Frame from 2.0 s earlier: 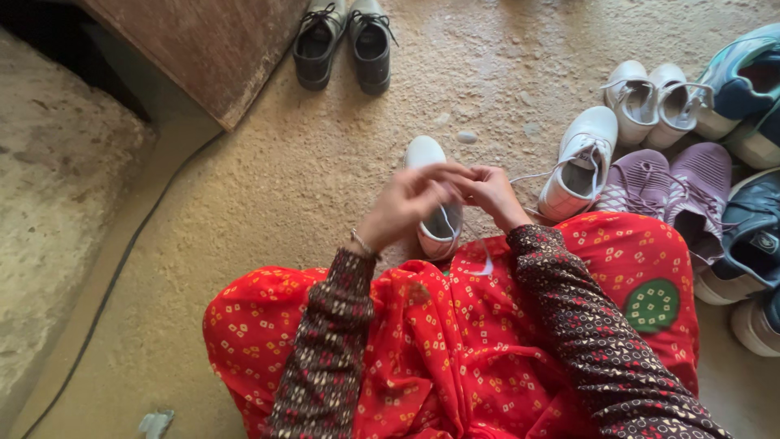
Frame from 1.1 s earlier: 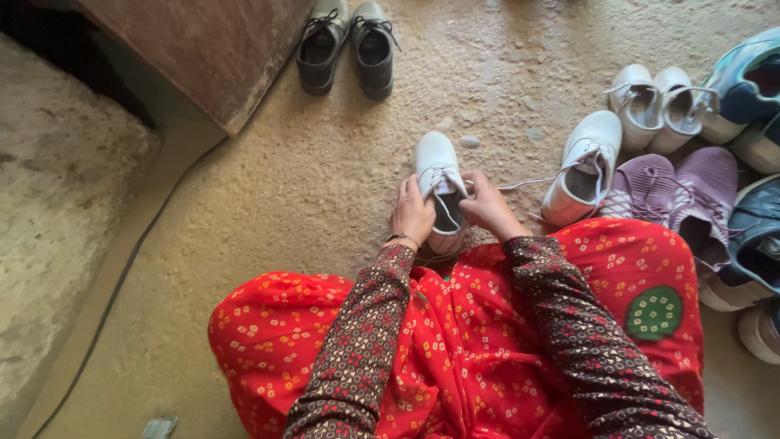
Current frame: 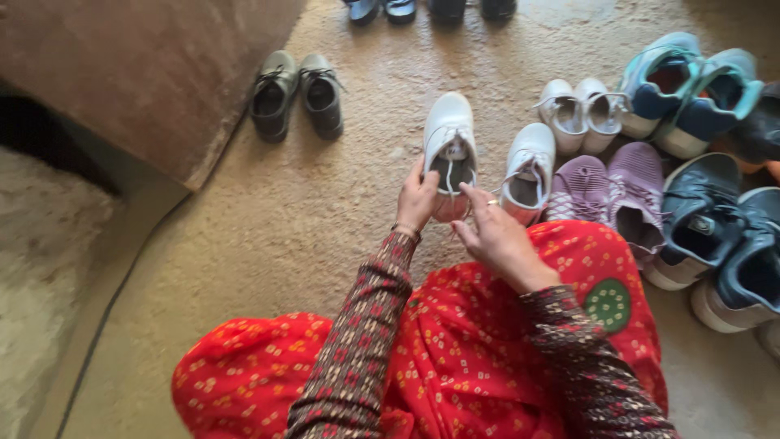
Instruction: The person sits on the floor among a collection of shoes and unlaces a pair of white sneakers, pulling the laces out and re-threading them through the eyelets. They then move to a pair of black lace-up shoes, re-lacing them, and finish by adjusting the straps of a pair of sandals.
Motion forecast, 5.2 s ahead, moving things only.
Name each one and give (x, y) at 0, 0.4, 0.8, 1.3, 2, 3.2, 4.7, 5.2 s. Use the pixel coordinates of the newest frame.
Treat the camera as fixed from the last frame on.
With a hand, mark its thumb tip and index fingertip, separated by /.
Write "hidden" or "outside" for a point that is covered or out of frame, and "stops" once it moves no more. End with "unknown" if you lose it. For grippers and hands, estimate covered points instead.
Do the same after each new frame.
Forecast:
white lace-up sneaker: (450, 154) (485, 139) (487, 142) (738, 156) outside (649, 361) stops
white lace-up sneaker: (528, 173) (528, 173) (522, 153) (751, 154) outside outside hidden hidden
dark grey lace-up shoe: (321, 95) (321, 95) (321, 95) (321, 95) (321, 95) (321, 95) (386, 214) (379, 219)
left hand: (434, 173)/(428, 154) (471, 176)/(456, 157) (472, 176)/(465, 160) (703, 287)/(661, 205) outside (665, 297)/(668, 249) (369, 204)/(385, 202) (350, 237)/(362, 235)
right hand: (456, 222)/(467, 181) (488, 203)/(490, 165) (479, 184)/(491, 179) (698, 278)/(730, 261) outside (684, 311)/(704, 276) (372, 284)/(368, 285) (380, 239)/(371, 219)

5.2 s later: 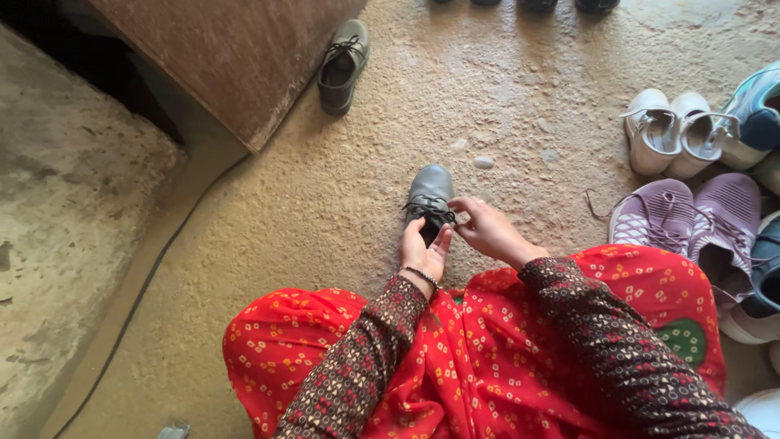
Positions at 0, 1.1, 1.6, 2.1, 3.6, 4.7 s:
dark grey lace-up shoe: (429, 205) (452, 206) (457, 207) (458, 208) (462, 208) (462, 226)
left hand: (420, 219)/(431, 219) (453, 213)/(456, 215) (453, 214)/(462, 217) (453, 202)/(460, 215) (461, 227)/(469, 211) (454, 204)/(455, 202)
right hand: (457, 226)/(450, 204) (474, 201)/(472, 194) (468, 217)/(474, 214) (531, 205)/(525, 195) (467, 219)/(475, 206) (466, 212)/(472, 206)

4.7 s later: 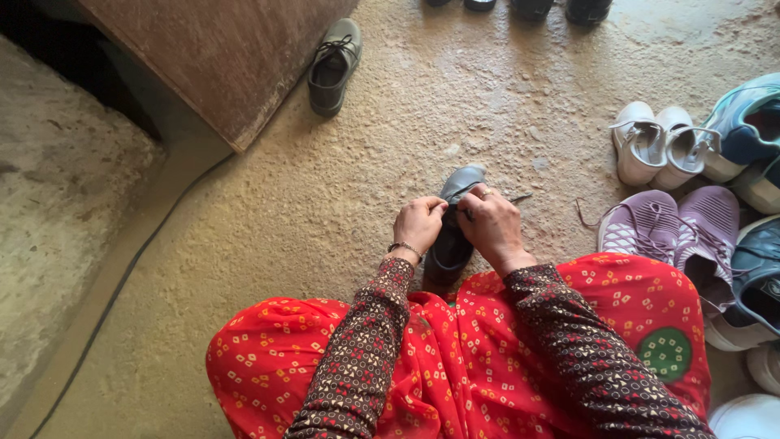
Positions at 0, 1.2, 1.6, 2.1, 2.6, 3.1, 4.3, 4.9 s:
left hand: (444, 204)/(445, 202) (451, 205)/(455, 200) (454, 212)/(466, 206) (468, 223)/(464, 214) (467, 223)/(465, 217) (466, 221)/(469, 214) (473, 213)/(447, 224) (448, 239)/(431, 207)
right hand: (456, 212)/(462, 206) (480, 211)/(484, 210) (478, 220)/(481, 209) (479, 218)/(475, 215) (475, 219)/(475, 216) (475, 216)/(474, 218) (480, 212)/(478, 215) (472, 221)/(477, 219)

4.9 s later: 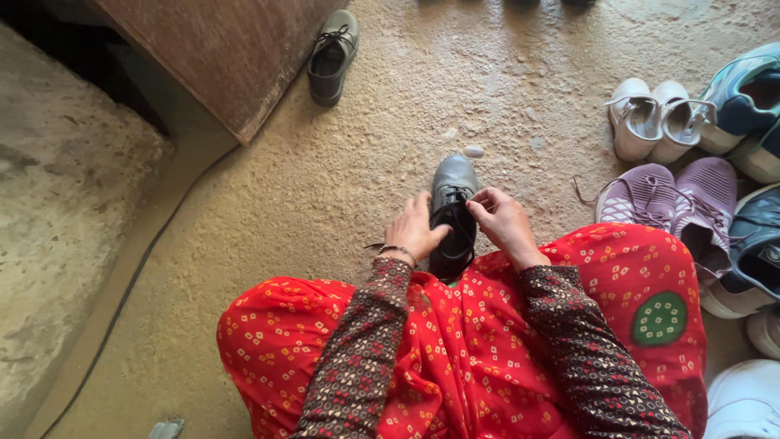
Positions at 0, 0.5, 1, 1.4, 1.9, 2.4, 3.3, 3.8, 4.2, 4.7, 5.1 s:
dark grey lace-up shoe: (452, 216) (453, 215) (452, 213) (451, 206) (475, 175) (475, 172) (485, 143) (491, 146) (566, 137) (589, 144) (565, 169)
left hand: (447, 221)/(429, 190) (456, 212)/(453, 197) (442, 210)/(431, 182) (442, 218)/(424, 200) (466, 216)/(444, 185) (452, 224)/(449, 182) (482, 210)/(456, 172) (476, 210)/(461, 171) (527, 207)/(514, 160) (544, 207)/(531, 162) (530, 197)/(521, 174)
right hand: (470, 203)/(475, 201) (470, 202)/(473, 201) (468, 215)/(474, 191) (461, 227)/(482, 202) (476, 204)/(505, 173) (463, 217)/(480, 202) (489, 219)/(496, 216) (482, 222)/(487, 212) (529, 220)/(535, 216) (546, 223)/(553, 219) (541, 219)/(560, 198)

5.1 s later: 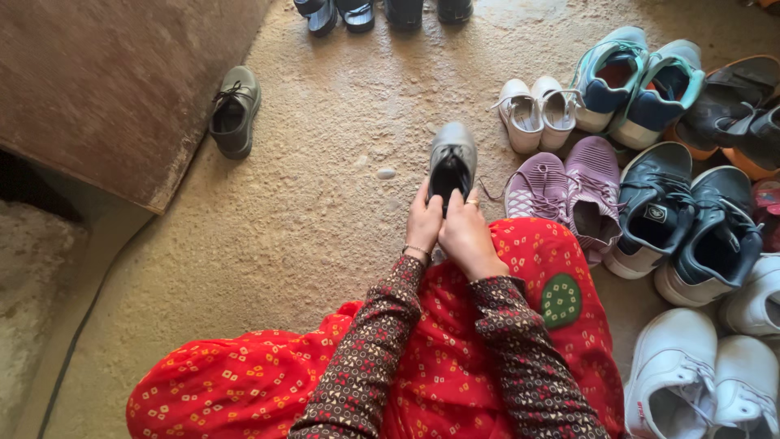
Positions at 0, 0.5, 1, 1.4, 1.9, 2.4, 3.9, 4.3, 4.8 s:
dark grey lace-up shoe: (451, 167) (444, 182) stops
dark grey lace-up shoe: (234, 112) (234, 112) (234, 112) (234, 112) (234, 112) (234, 112) (234, 112) (234, 112) (252, 95)
left hand: (436, 199)/(426, 179) (424, 194)/(432, 183) (380, 128)/(376, 100) (396, 62)/(384, 30) (452, 132)/(456, 109) (458, 139)/(466, 142) (422, 163)/(432, 146) (277, 108)/(272, 111) (226, 101)/(251, 108)
right hand: (444, 216)/(457, 194) (417, 215)/(412, 175) (385, 154)/(353, 84) (378, 63)/(377, 26) (433, 129)/(427, 96) (424, 130)/(411, 103) (395, 174)/(411, 143) (358, 186)/(372, 160) (356, 191)/(359, 182)

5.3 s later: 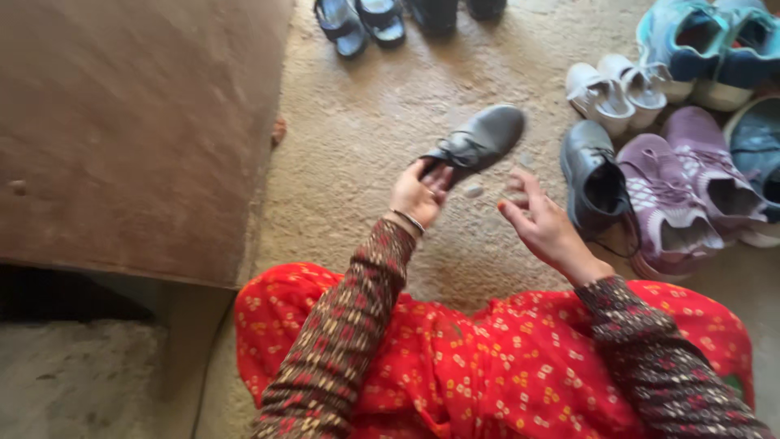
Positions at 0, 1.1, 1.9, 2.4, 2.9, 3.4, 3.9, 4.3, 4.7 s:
dark grey lace-up shoe: (472, 145) (479, 177) (489, 170) (492, 170) (490, 173) (491, 172) (490, 178) (488, 180) (487, 188)
left hand: (418, 161)/(431, 159) (460, 203)/(486, 206) (484, 205)/(490, 207) (464, 185)/(492, 204) (477, 196)/(488, 201) (486, 199)/(482, 186) (479, 197)/(497, 181) (485, 185)/(479, 183) (437, 152)/(445, 152)
right hand: (505, 204)/(512, 172) (553, 166)/(552, 167) (504, 194)/(496, 200) (497, 201)/(499, 202) (616, 157)/(639, 145) (495, 198)/(505, 185) (508, 194)/(515, 179) (502, 194)/(510, 184) (504, 193)/(508, 188)

